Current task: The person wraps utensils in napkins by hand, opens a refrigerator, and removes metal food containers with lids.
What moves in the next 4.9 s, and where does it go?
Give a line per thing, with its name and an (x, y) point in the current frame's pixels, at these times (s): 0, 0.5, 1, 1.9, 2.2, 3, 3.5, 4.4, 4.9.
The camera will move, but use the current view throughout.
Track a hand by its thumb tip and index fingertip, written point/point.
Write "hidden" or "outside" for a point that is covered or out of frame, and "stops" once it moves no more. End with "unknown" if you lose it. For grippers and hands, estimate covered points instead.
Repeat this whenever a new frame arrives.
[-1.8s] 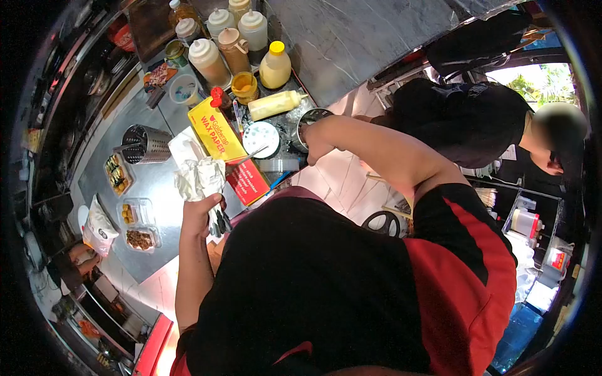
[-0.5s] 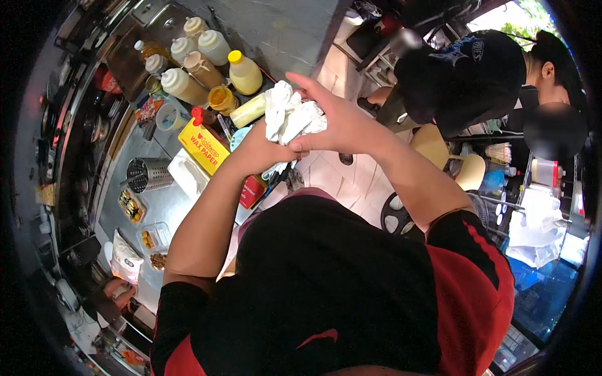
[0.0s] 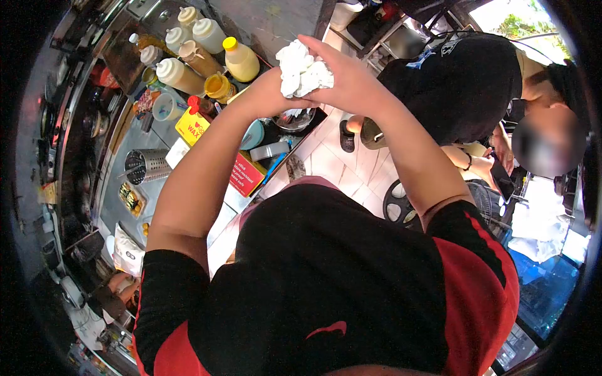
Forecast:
bundle of napkin-wrapped utensils: (302, 71) (298, 94) (291, 104) (287, 105) (290, 108) (300, 111) (298, 110) (302, 112) (297, 113)
left hand: (313, 107)/(315, 71) (302, 101)/(303, 84) (294, 120)/(291, 82) (280, 104)/(272, 86) (282, 101)/(275, 96) (293, 117)/(301, 91) (286, 115)/(294, 92) (297, 110)/(299, 98) (290, 105)/(292, 96)
right hand: (310, 96)/(303, 38) (309, 108)/(296, 65) (306, 115)/(290, 82) (305, 119)/(297, 97) (307, 115)/(299, 99) (310, 117)/(300, 98) (319, 116)/(312, 100) (353, 104)/(351, 85) (326, 96)/(324, 82)

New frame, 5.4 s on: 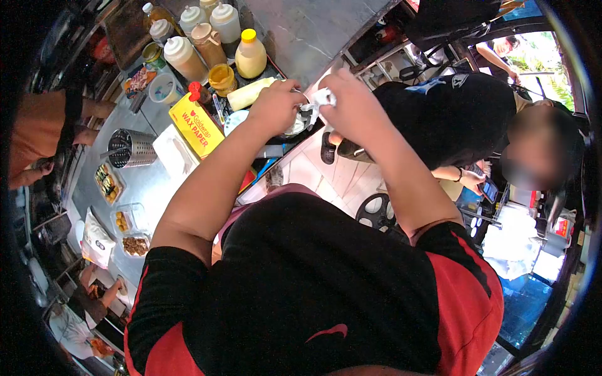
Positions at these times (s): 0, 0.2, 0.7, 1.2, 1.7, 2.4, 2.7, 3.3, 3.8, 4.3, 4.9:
bundle of napkin-wrapped utensils: (300, 118) (302, 118) (298, 113) (295, 109) (291, 104) (286, 106) (287, 110) (285, 106) (278, 103) (275, 105) (271, 108)
perforated steel holder with black utensils: (132, 149) (132, 149) (132, 149) (132, 149) (132, 149) (132, 149) (132, 149) (132, 149) (132, 149) (132, 149) (131, 162)
left hand: (294, 108)/(301, 102) (293, 114)/(299, 109) (298, 114)/(296, 111) (301, 110)/(297, 109) (281, 122)/(284, 119) (285, 127)/(280, 117) (286, 126)/(282, 108) (285, 123)/(282, 113) (274, 117)/(262, 90) (186, 229)/(184, 225) (160, 263)/(160, 261)
right hand: (326, 105)/(325, 91) (342, 98)/(344, 86) (366, 107)/(366, 95) (362, 104)/(358, 95) (344, 93)/(347, 85) (297, 122)/(293, 109) (297, 121)/(298, 104) (297, 120)/(301, 109) (296, 111)/(294, 94) (218, 136)/(217, 122) (132, 186)/(136, 176)

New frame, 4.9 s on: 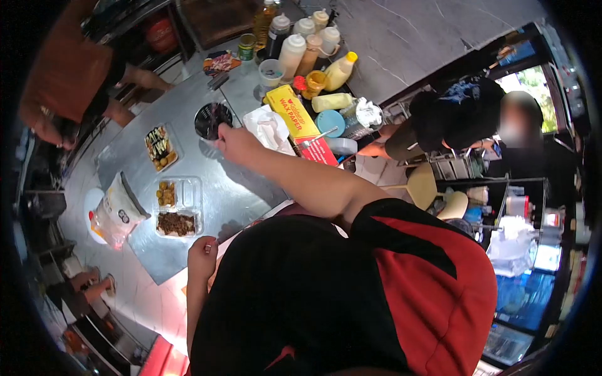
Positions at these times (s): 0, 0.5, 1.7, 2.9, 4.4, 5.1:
bundle of napkin-wrapped utensils: (368, 113) (368, 113) (368, 113) (367, 100) stops
steel utensil holder: (357, 119) (357, 119) (357, 119) (354, 111) (359, 103) (359, 103)
perforated steel holder with black utensils: (214, 126) (242, 181) (241, 183) (304, 172) (383, 137) (384, 135)
pale yellow squeeze bottle: (332, 102) (332, 102) (332, 102) (332, 102) hidden (337, 87)
left hand: (215, 241)/(214, 240) (227, 201)/(221, 188) (230, 196)/(223, 182) (302, 183)/(302, 171) (333, 101)/(330, 89) (346, 97)/(333, 81)
right hand: (220, 144)/(226, 136) (255, 203)/(258, 194) (251, 189)/(249, 185) (375, 113)/(369, 109) (397, 143)/(390, 128) (400, 141)/(390, 126)

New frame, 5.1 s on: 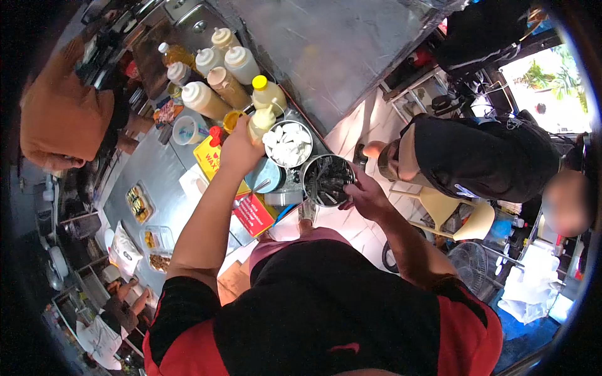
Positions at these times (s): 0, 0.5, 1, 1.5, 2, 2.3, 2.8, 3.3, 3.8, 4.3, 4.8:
perforated steel holder with black utensils: (327, 180) (322, 168) (352, 177) (323, 165) (319, 165) (318, 160) stops
pale yellow squeeze bottle: (261, 123) (245, 142) stops
round translucent plastic container: (283, 197) (283, 197) (283, 197) (283, 197) (283, 197) (283, 197) (283, 197) (284, 197) (335, 265) (452, 253) (519, 224)
left hand: (266, 140)/(249, 120) (256, 151)/(234, 133) (290, 184)/(288, 177) (265, 156)/(251, 150) (287, 145)/(273, 132) (262, 186)/(258, 173) (253, 320)/(256, 319) (244, 340)/(244, 336) (240, 305)/(241, 302) (445, 257)/(447, 241) (520, 222)/(521, 215)
right hand: (348, 190)/(339, 164) (342, 171)/(330, 150) (381, 176)/(366, 163) (344, 168)/(334, 157) (338, 166)/(334, 156) (350, 153)/(349, 145) (287, 250)/(290, 239) (295, 205)/(295, 192) (347, 276)/(347, 260) (466, 275)/(464, 259) (458, 295)/(454, 292)

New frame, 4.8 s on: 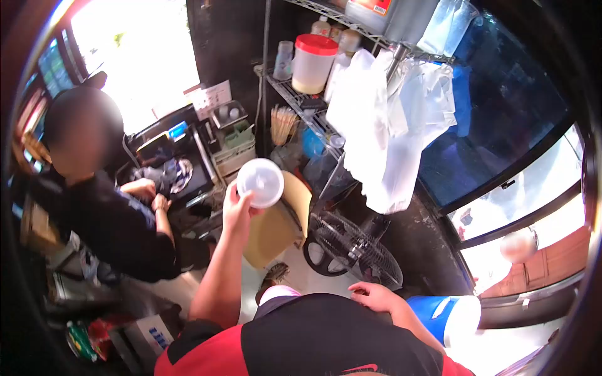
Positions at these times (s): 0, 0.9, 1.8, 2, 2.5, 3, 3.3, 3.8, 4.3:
round translucent plastic container: (261, 183) (347, 55) hidden hidden hidden hidden hidden hidden hidden
left hand: (250, 191)/(246, 178) (350, 55)/(342, 47) (433, 188)/(430, 172) (473, 321)/(470, 317) outside outside outside outside outside
right hand: (351, 297)/(351, 290) (351, 303)/(353, 301) outside outside outside outside outside outside outside

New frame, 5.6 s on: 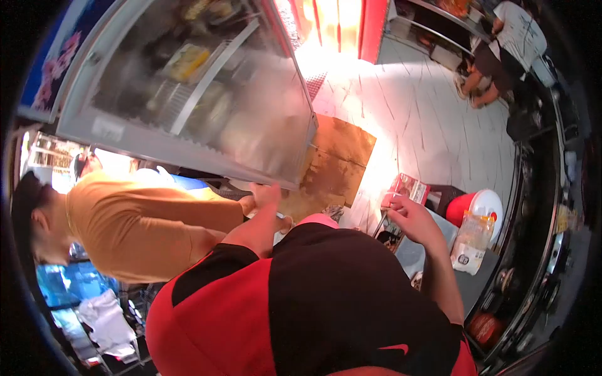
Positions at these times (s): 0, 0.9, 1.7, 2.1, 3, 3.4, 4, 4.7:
glass refrigerator door: (202, 89) (369, 14) (379, 23) (377, 23) (397, 95) (397, 95) (397, 95) (399, 57)
rectangular metal food pan: hidden hidden hidden (248, 71) (397, 224) (427, 258) (429, 254) (427, 253)
rectangular metal pan lid: hidden hidden hidden (241, 68) (397, 215) (428, 254) (447, 268) (427, 255)
left hand: (273, 179)/(261, 175) (212, 61)/(216, 64) (209, 65)/(210, 66) (226, 78)/(225, 79) (368, 219)/(376, 209) (402, 246)/(403, 247) (407, 223)/(394, 238) (387, 199)/(376, 200)
right hand: (389, 215)/(391, 206) (424, 104)/(425, 103) (429, 109)/(437, 113) (426, 101)/(429, 102) (410, 252)/(406, 249) (437, 269)/(439, 273) (445, 266)/(440, 272) (434, 272)/(431, 280)

